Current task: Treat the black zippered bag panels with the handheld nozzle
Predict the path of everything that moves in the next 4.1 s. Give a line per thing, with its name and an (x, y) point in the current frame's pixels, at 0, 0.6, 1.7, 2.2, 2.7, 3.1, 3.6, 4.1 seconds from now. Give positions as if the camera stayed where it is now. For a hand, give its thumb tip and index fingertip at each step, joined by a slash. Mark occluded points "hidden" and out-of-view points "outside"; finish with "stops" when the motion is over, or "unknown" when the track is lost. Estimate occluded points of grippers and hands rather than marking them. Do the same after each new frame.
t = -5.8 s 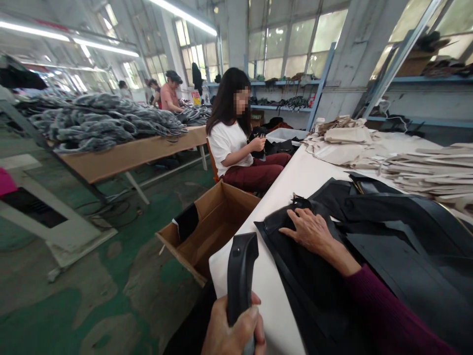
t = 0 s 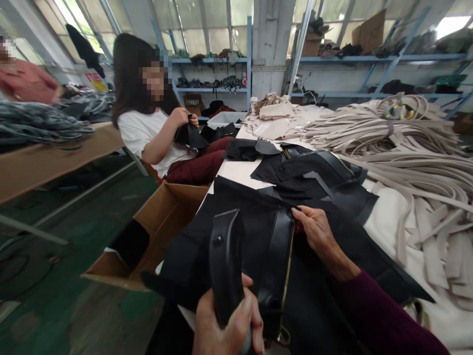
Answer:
black handheld nozzle: (226, 266) (207, 300) (217, 284) (225, 272) (238, 285) (236, 291) (231, 290) (225, 287)
black zippered bag panel: (240, 237) (246, 249) (286, 203) (293, 210) (299, 217) (302, 218) (298, 214) (298, 207)
left hand: (252, 288)/(248, 287) (231, 320)/(231, 317) (235, 311)/(234, 305) (240, 289)/(240, 288) (256, 316)/(251, 308) (247, 322)/(250, 313) (242, 317)/(246, 309) (235, 309)/(241, 303)
right hand: (292, 209)/(296, 221) (273, 272)/(281, 280) (281, 225)/(275, 240) unknown

